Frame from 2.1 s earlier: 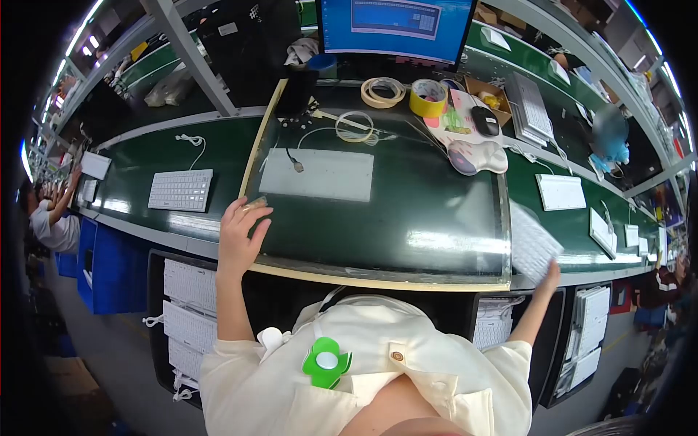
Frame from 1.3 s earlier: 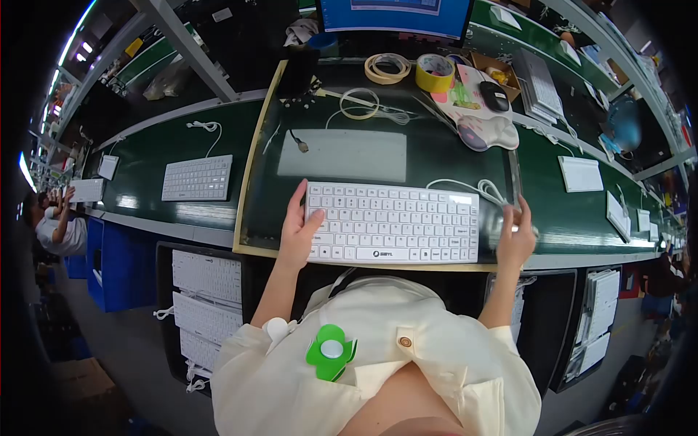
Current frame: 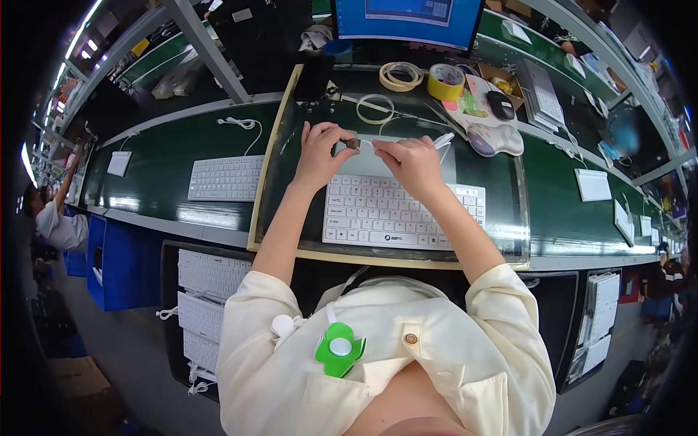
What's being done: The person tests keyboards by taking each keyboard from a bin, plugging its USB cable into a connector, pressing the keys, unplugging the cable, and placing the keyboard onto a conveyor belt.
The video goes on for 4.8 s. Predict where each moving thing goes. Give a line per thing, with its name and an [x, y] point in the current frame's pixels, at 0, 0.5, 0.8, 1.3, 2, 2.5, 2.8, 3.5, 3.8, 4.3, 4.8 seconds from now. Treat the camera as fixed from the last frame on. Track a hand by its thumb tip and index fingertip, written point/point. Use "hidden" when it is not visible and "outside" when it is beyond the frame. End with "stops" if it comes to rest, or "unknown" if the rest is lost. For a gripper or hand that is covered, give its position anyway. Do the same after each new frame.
white wired keyboard: [404, 214] [404, 214] [404, 214] [415, 212] [402, 252] [400, 252] [408, 208] stops
left hand: [353, 154]/[348, 141] [367, 154]/[368, 141] [330, 180]/[318, 153] [347, 240]/[336, 199] [338, 305]/[315, 277] [337, 301]/[317, 284] [332, 240]/[321, 211] [343, 231]/[336, 207] [336, 238]/[329, 223] [445, 229]/[449, 209] [323, 219]/[316, 199]
right hand: [379, 153]/[378, 148] [393, 153]/[385, 147] [461, 207]/[473, 183] [493, 218]/[496, 205] [458, 186]/[459, 173] [445, 169]/[451, 150] [469, 150]/[479, 132] [468, 231]/[483, 209] [425, 248]/[432, 222] [440, 210]/[438, 184] [338, 222]/[327, 186]

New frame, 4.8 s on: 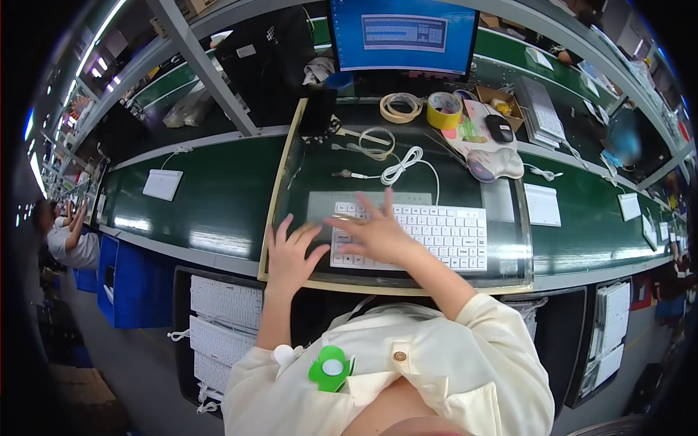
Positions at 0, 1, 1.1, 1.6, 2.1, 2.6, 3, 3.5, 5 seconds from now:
white wired keyboard: [409, 237] [409, 237] [409, 237] [409, 237] [418, 220] [558, 222] stops
USB socket on black cable: [345, 173] [345, 173] [345, 173] [345, 173] [345, 173] [369, 175] [388, 176] [359, 178] [359, 178]
left hand: [329, 252]/[321, 233] [463, 277]/[483, 275] [445, 280]/[466, 277] [332, 228]/[336, 214] [329, 213]/[324, 198] [373, 196]/[376, 181] [393, 180]/[391, 177] [352, 220]/[351, 206] [340, 231]/[330, 206]
right hand: [343, 254]/[331, 221] [493, 243]/[495, 224] [488, 241]/[495, 220] [455, 266]/[457, 244] [512, 224]/[494, 211] [524, 227]/[521, 218] [529, 241]/[525, 238] [519, 238]/[517, 238] [472, 303]/[478, 304]

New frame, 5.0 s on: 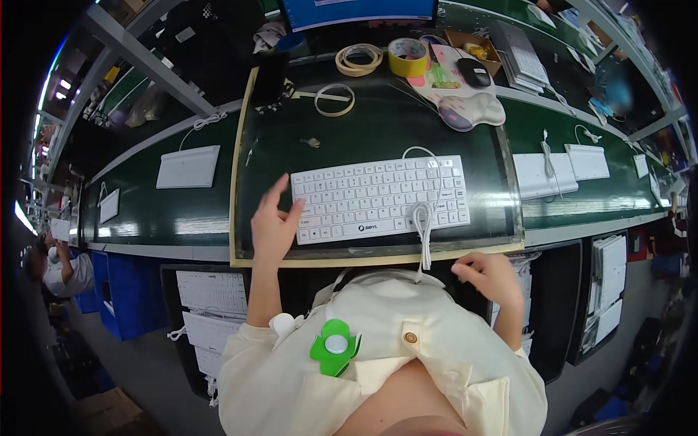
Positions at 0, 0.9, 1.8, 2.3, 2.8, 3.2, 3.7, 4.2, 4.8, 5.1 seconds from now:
white wired keyboard: [380, 199] [373, 201] [377, 199] [375, 200] [379, 199] [385, 245] [382, 204] stops
USB socket on black cable: [313, 143] [313, 142] [291, 140] stops
left hand: [299, 204]/[286, 178] [316, 151]/[312, 135] [312, 241]/[299, 219] [308, 231]/[291, 202] [301, 191]/[291, 174] [312, 219]/[302, 204] [303, 196]/[293, 180] [298, 239]/[288, 219] [314, 251]/[313, 226] [400, 236]/[410, 219]
right hand: [455, 269]/[463, 268] [331, 145]/[326, 131] [452, 210]/[462, 187] [460, 227]/[468, 209] [461, 228]/[472, 209] [481, 261]/[468, 267] [460, 226]/[473, 209] [306, 228]/[292, 206] [318, 242]/[299, 213] [437, 197]/[436, 169]

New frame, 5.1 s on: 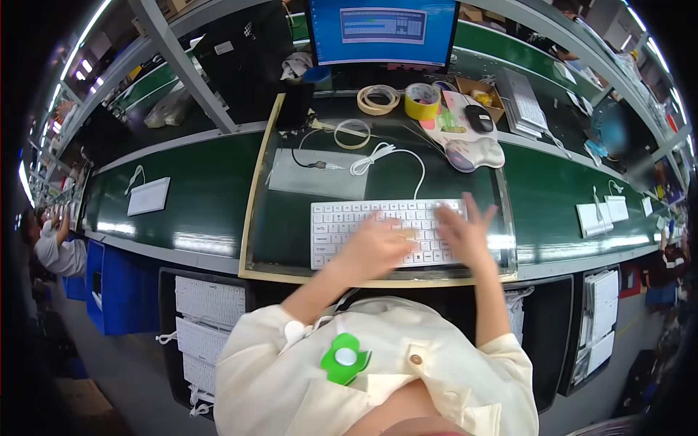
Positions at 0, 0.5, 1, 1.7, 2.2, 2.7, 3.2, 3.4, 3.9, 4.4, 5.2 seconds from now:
white wired keyboard: [389, 233] [389, 233] [389, 233] [389, 233] [389, 233] [516, 235] [576, 214] stops
white wired keyboard: hidden hidden hidden [506, 318] [506, 318] [506, 318] [506, 318] [506, 318] [503, 306] [549, 284] [389, 228]
USB socket on black cable: [320, 165] [320, 165] [320, 165] [321, 164] [313, 171] [306, 177] stops
left hand: [407, 260]/[417, 246] [317, 271]/[311, 237] [394, 275]/[410, 274] [324, 178]/[330, 160] [330, 182]/[326, 167] [423, 270]/[436, 258] [418, 264]/[430, 260] [412, 267]/[422, 263] [389, 271]/[397, 264] [449, 279]/[467, 243] [306, 211]/[296, 185]
right hand: [440, 229]/[442, 204] [334, 257]/[327, 229] [436, 240]/[440, 221] [457, 260]/[462, 252] [437, 255]/[445, 233] [510, 245]/[515, 235] [537, 300]/[538, 297] [490, 308]/[489, 309] [498, 306]/[492, 311] [519, 303]/[528, 288] [431, 283]/[433, 273]

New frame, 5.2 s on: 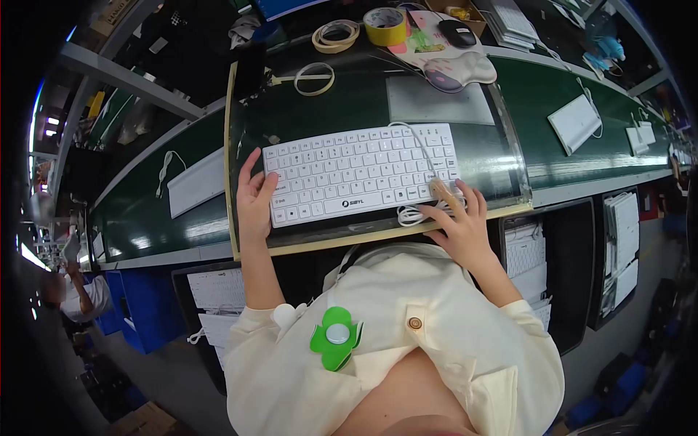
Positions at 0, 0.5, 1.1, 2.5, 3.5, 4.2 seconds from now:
white wired keyboard: [362, 173] [368, 191] [366, 191] [373, 188] [375, 221] [380, 173]
USB socket on black cable: [272, 139] [272, 139] [299, 129] [286, 124] stops
left hand: [275, 175]/[259, 151] [290, 195]/[278, 172] [303, 138]/[295, 126] [306, 234]/[295, 217] [322, 285]/[301, 271] [310, 186]/[281, 147]
right hand: [432, 226]/[431, 214] [391, 143]/[367, 115] [321, 133]/[320, 124] [449, 194]/[461, 165] [417, 124]/[414, 105] [467, 207]/[475, 188]

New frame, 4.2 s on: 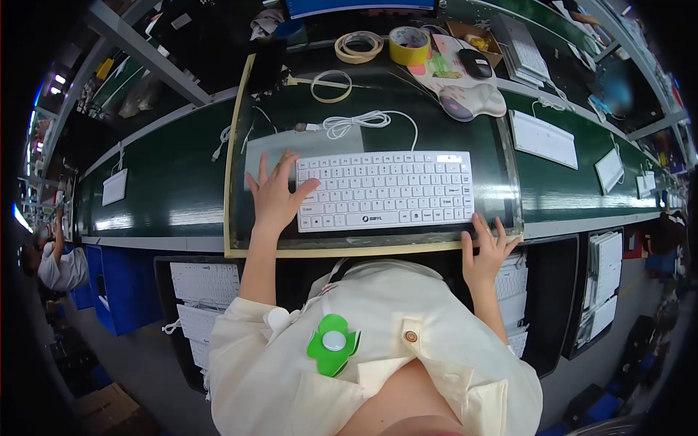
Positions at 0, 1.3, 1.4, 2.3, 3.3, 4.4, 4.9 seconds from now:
white wired keyboard: [385, 191] [384, 189] [384, 189] [384, 189] [384, 189] [503, 178] [542, 161]
USB socket on black cable: [300, 128] [300, 128] [300, 128] [300, 128] [322, 123] [295, 136] [295, 136]
left hand: [315, 194]/[291, 150] [305, 196]/[297, 173] [381, 197]/[379, 172] [442, 235]/[457, 230] [322, 133]/[329, 114] [430, 219]/[437, 210] [392, 231]/[398, 225]
right hand: [464, 234]/[475, 217] [328, 212]/[315, 177] [404, 198]/[400, 165] [478, 191]/[481, 171] [456, 211]/[462, 201] [535, 198]/[536, 186] [534, 260]/[535, 257]

